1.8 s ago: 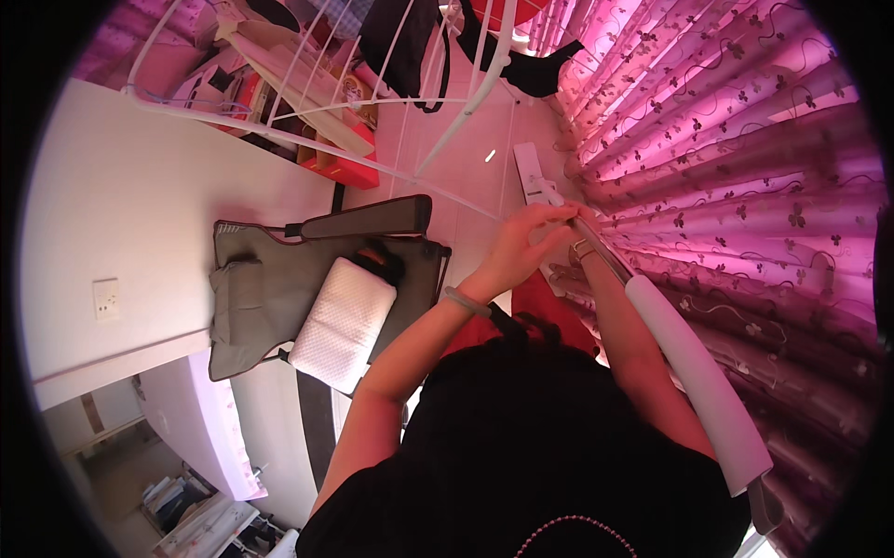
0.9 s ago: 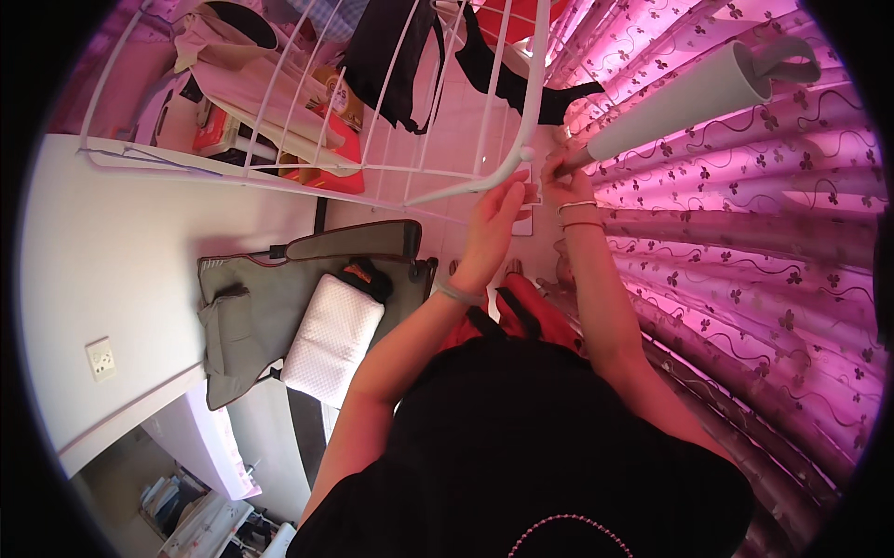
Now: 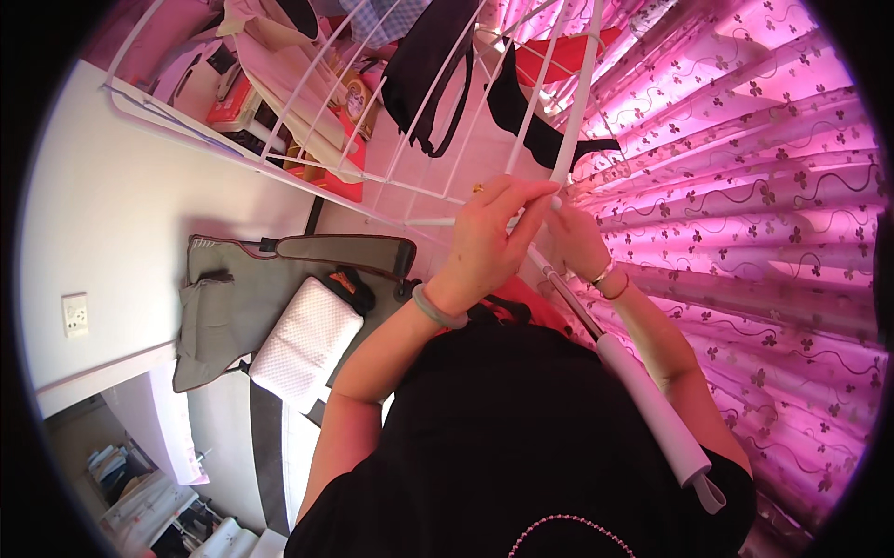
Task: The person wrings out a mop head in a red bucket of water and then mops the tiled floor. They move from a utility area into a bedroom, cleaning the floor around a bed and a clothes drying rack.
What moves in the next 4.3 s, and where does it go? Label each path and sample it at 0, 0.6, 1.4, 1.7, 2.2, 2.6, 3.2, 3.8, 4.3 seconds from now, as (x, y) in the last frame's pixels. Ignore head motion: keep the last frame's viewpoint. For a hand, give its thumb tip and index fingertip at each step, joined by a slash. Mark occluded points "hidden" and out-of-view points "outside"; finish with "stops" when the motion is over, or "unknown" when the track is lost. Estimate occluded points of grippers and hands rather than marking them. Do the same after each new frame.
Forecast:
white flat mop: (570, 300) (570, 300) (570, 300) (570, 300) (570, 300) (570, 300) (650, 238) (651, 136) (686, 67)
white clothes drying rack: (412, 105) (408, 101) (371, 101) (363, 100) (354, 103) (357, 76) stops
left hand: (541, 202)/(551, 184) (359, 131)/(329, 111) (316, 150)/(299, 124) (341, 137)/(325, 102) (511, 136)/(508, 78) (583, 165)/(595, 105) (731, 297)/(755, 265) (741, 137)/(730, 128) (757, 68)/(742, 55)
right hand: (559, 193)/(536, 200) (559, 155)/(551, 188) (508, 165)/(502, 199) (481, 175)/(472, 206) (534, 136)/(507, 123) (569, 123)/(533, 101) (660, 143)/(640, 156) (589, 169)/(592, 170) (613, 89)/(612, 88)

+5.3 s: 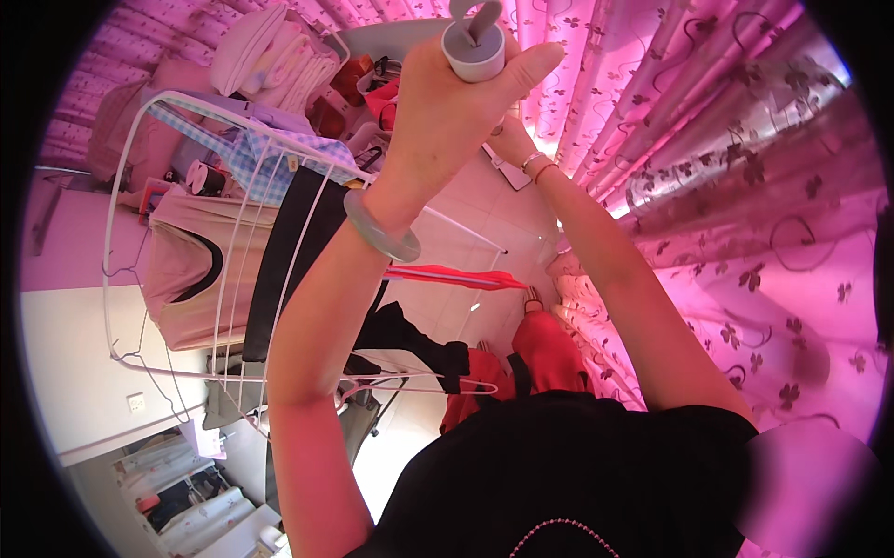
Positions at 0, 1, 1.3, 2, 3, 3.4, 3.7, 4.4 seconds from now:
white flat mop: (489, 119) (441, 166) (425, 189) (395, 195) (417, 195) (396, 191) (388, 205) (394, 229)
left hand: (549, 66)/(521, 75) (384, 3)/(369, 24) (322, 24)/(317, 42) (328, 83)/(323, 95) (368, 89)/(361, 118) (349, 112)/(342, 120) (321, 130)/(323, 144) (258, 109)/(275, 139)
right hand: (477, 130)/(483, 127) (453, 157)/(462, 160) (438, 168)/(447, 171) (413, 169)/(417, 169) (422, 166)/(438, 168) (407, 159)/(412, 163) (400, 169)/(407, 171) (413, 194)/(421, 190)

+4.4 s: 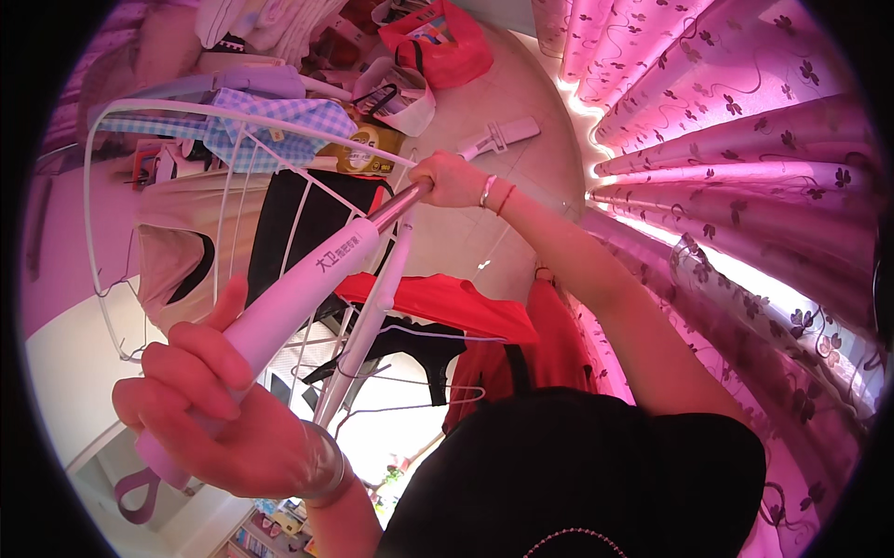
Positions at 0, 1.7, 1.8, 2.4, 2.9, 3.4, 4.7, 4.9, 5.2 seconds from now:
white flat mop: (400, 205) (553, 303) (547, 338) (493, 405) (468, 450) (412, 459) (382, 438) (358, 450) (346, 458)
left hand: (154, 395)/(194, 404) outside outside outside outside outside (313, 543)/(307, 537) (287, 543)/(281, 533) (275, 539)/(273, 531)
right hand: (417, 195)/(428, 189) (533, 263)/(548, 272) (535, 285)/(549, 296) (491, 365)/(500, 363) (465, 414)/(475, 412) (415, 437)/(422, 438) (397, 415)/(402, 421) (373, 431)/(378, 438) (358, 441)/(363, 447)

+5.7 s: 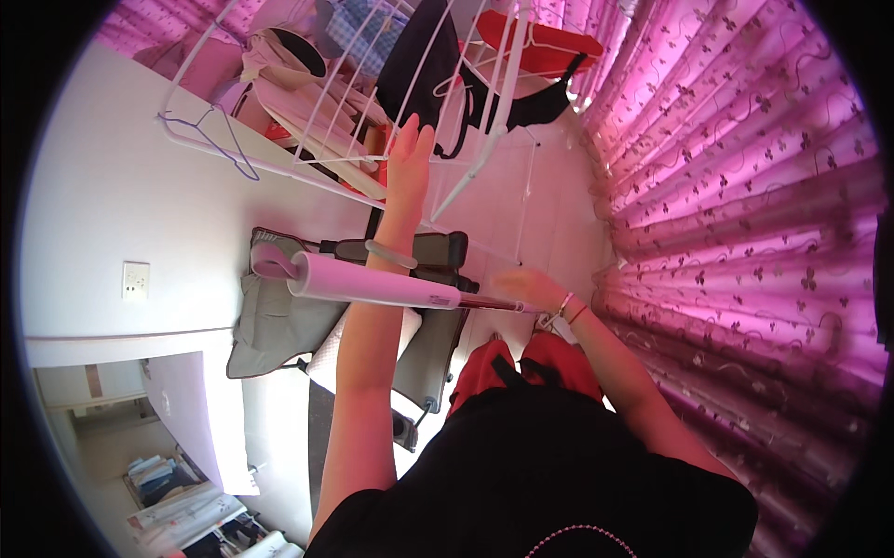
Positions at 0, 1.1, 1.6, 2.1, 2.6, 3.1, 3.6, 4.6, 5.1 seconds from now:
white flat mop: (482, 301) (482, 301) (482, 301) (482, 301) (482, 301) (484, 288) (460, 256) (475, 365) (514, 366)
white clothes drying rack: (391, 98) (416, 100) (451, 76) (450, 66) (430, 134) stops
left hand: (434, 132)/(422, 117) (467, 154)/(442, 123) (514, 142)/(489, 107) (520, 126)/(499, 97) (488, 109)/(469, 89) (472, 117)/(495, 110) (378, 317)/(371, 300) (281, 403)/(295, 437) (396, 496)/(407, 508)
right hand: (511, 285)/(497, 277) (551, 79)/(547, 100) (602, 77)/(596, 93) (604, 66)/(599, 83) (614, 118)/(590, 118) (501, 296)/(506, 294) (454, 256)/(466, 256) (469, 340)/(478, 345) (500, 324)/(513, 330)

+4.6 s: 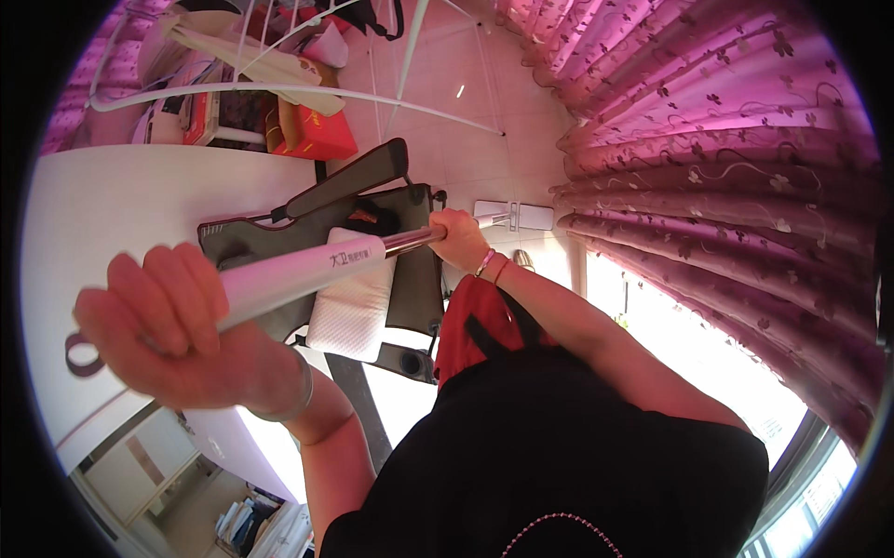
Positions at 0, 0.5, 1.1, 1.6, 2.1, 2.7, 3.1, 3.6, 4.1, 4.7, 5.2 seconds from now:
white flat mop: (412, 239) (487, 234) (490, 297) (571, 268) (523, 462) (526, 532) (544, 550) (539, 530) (512, 513) outside outside
left hand: (100, 299)/(148, 356) (262, 412)/(316, 438) (234, 501)/(290, 519) (448, 450)/(448, 450) (466, 512)/(453, 506) outside outside outside outside outside outside
right hand: (424, 231)/(438, 233) (454, 203)/(471, 203) (464, 262)/(474, 263) (493, 201)/(499, 202) (491, 276)/(498, 281) (493, 384)/(499, 387) (498, 423)/(503, 423) (493, 382)/(504, 381) (482, 422)/(484, 422) (455, 479)/(457, 477) (442, 457)/(453, 457)

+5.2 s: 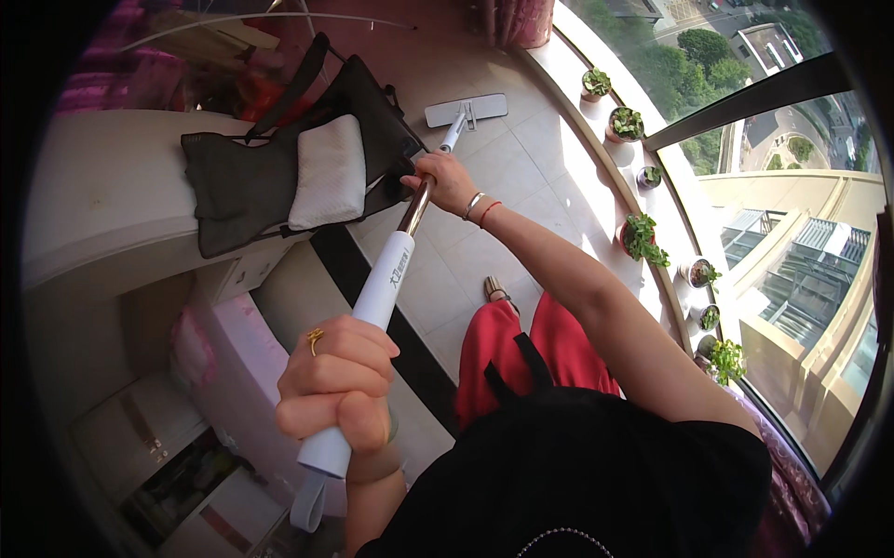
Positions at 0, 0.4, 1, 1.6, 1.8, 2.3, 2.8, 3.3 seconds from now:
white flat mop: (416, 206) (430, 190) (460, 242) (430, 383) (419, 372) (517, 227) (581, 327) (492, 443)
left hand: (353, 388)/(349, 401) (453, 298)/(448, 311) (365, 425)/(364, 434) (288, 541)/(294, 540) (290, 549)/(302, 546) (496, 395)/(482, 406) (559, 546)/(535, 539) outside
right hand: (407, 181)/(428, 182) (410, 184)/(423, 178) (460, 218)/(471, 219) (440, 322)/(452, 325) (435, 303)/(439, 302) (491, 193)/(493, 192) (546, 260)/(553, 270) (488, 353)/(494, 364)

